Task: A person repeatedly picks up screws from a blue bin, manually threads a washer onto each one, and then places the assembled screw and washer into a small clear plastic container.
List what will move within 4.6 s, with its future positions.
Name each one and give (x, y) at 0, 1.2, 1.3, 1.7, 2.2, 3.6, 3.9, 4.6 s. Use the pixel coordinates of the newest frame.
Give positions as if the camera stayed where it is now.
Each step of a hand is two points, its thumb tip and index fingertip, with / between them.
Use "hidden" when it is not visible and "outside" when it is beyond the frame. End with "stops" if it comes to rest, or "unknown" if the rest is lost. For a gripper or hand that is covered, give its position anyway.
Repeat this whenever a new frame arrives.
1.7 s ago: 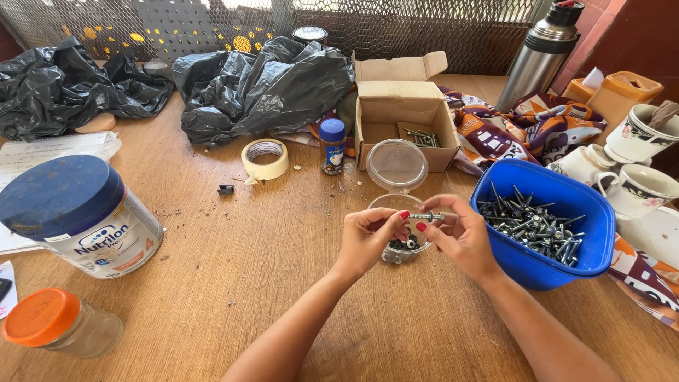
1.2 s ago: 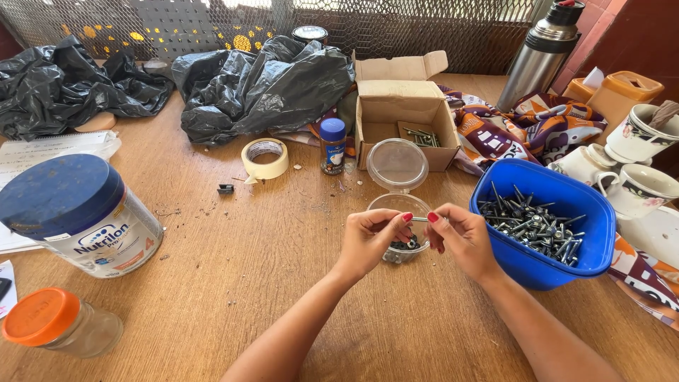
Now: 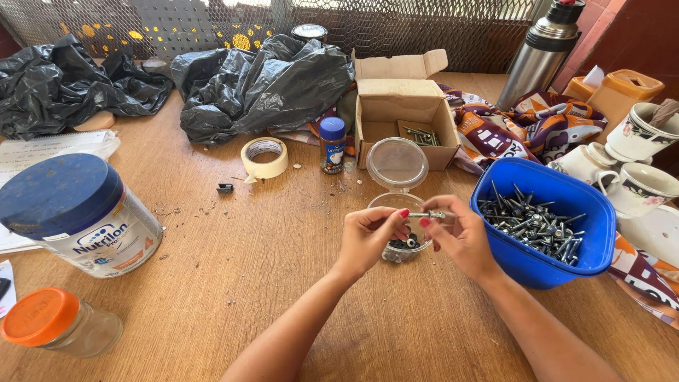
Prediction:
right hand: (422, 222)/(424, 209) (424, 223)/(424, 212) (424, 219)/(422, 218) (420, 225)/(420, 214) (425, 215)/(422, 227) (424, 218)/(420, 223) (414, 223)/(419, 209) (423, 217)/(415, 228)

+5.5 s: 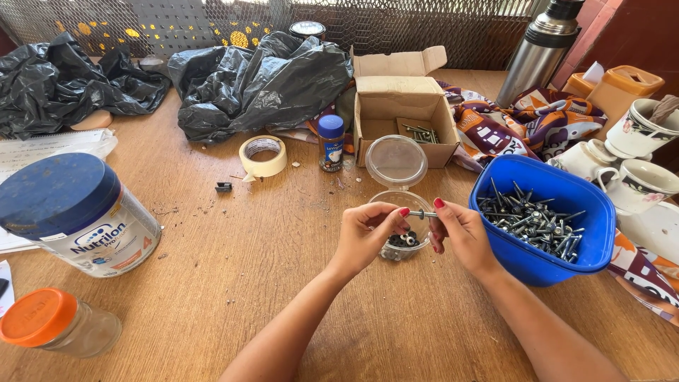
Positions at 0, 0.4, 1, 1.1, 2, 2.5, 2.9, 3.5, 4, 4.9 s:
left hand: (407, 213)/(409, 214) (416, 225)/(412, 211) (421, 230)/(419, 214) (419, 228)/(416, 211) (415, 224)/(411, 208) (421, 231)/(418, 216) (413, 222)/(409, 208) (416, 226)/(412, 212) stops
right hand: (441, 200)/(433, 233) (431, 211)/(423, 234) (432, 210)/(427, 239) (428, 210)/(422, 232) (427, 213)/(418, 219) (430, 208)/(427, 241) (422, 219)/(419, 211) (428, 208)/(423, 235) (434, 206)/(420, 216) (434, 207)/(419, 223)

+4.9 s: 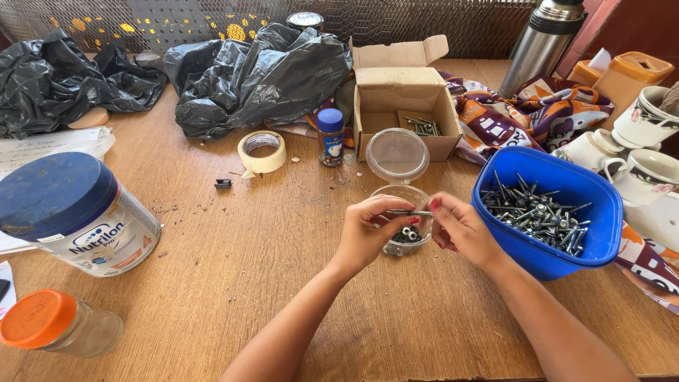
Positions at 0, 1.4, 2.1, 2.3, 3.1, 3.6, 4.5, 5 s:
right hand: (434, 200)/(420, 216) (424, 210)/(426, 202) (428, 205)/(420, 209) (425, 212)/(424, 200) (430, 202)/(423, 207) (436, 199)/(425, 215) (433, 199)/(423, 221) (428, 213)/(430, 202)

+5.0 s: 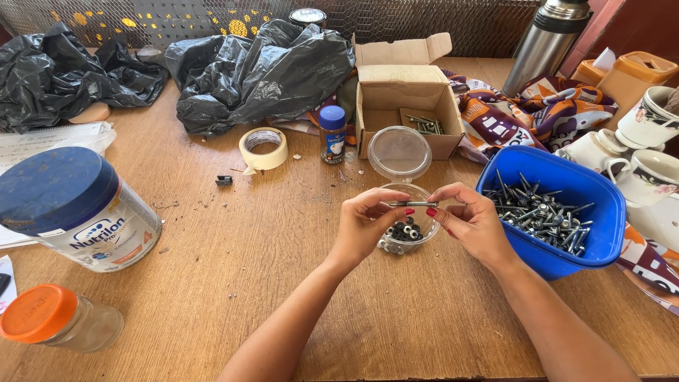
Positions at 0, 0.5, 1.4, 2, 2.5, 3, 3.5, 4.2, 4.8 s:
right hand: (429, 212)/(431, 201) (437, 196)/(425, 216) (436, 193)/(430, 224) (440, 193)/(429, 210) (436, 199)/(434, 199) (442, 189)/(432, 221) (437, 205)/(435, 192) (434, 207)/(434, 198) (440, 193)/(430, 212)

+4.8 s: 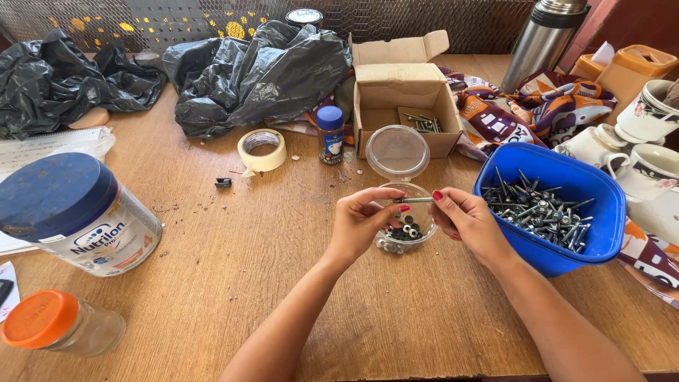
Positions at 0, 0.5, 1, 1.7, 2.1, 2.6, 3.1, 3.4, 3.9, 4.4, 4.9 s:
silver hex-head screw: (418, 199) (422, 207) (419, 198) (418, 199) (427, 188) (443, 183) (457, 92) hidden hidden hidden hidden
left hand: (407, 209)/(403, 194) (411, 212)/(408, 197) (408, 208)/(405, 194) (406, 207)/(401, 191) (399, 196)/(393, 186) (400, 213)/(399, 203) (399, 210)/(397, 202) (395, 212)/(394, 204) (395, 213)/(393, 207) (394, 209)/(391, 199) (374, 189)/(378, 216)
right hand: (438, 191)/(428, 210) (437, 188)/(432, 222) (436, 200)/(436, 194) (435, 194)/(425, 201) (443, 190)/(444, 183) (457, 183)/(462, 177) (441, 105)/(453, 84) (480, 130)/(485, 128) (481, 185)/(481, 179) (448, 189)/(437, 171) (407, 212)/(407, 196)

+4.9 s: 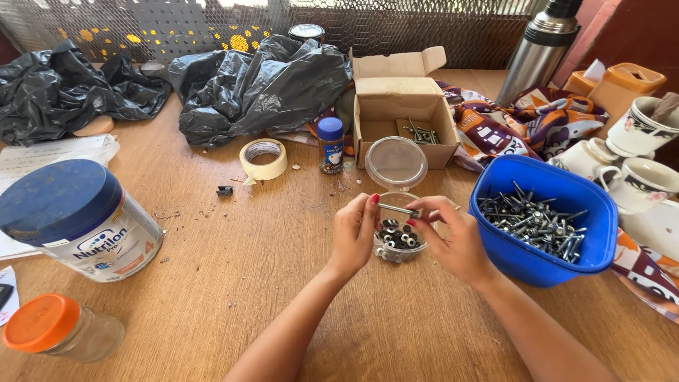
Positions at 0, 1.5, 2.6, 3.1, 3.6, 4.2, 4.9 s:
silver screw with black washer: (398, 209) (404, 212) (405, 214) (405, 213) (412, 221) (407, 216) (407, 214)
left hand: (375, 197)/(378, 223) (381, 204)/(385, 233) (387, 207)/(388, 235) (385, 207)/(388, 234) (395, 213)/(395, 237) (388, 208)/(391, 236) (386, 206)/(387, 233)
right hand: (407, 219)/(407, 204) (412, 219)/(418, 196) (418, 215)/(415, 221) (413, 220)/(418, 207) (425, 204)/(428, 249) (415, 216)/(418, 217) (413, 221)/(418, 210)

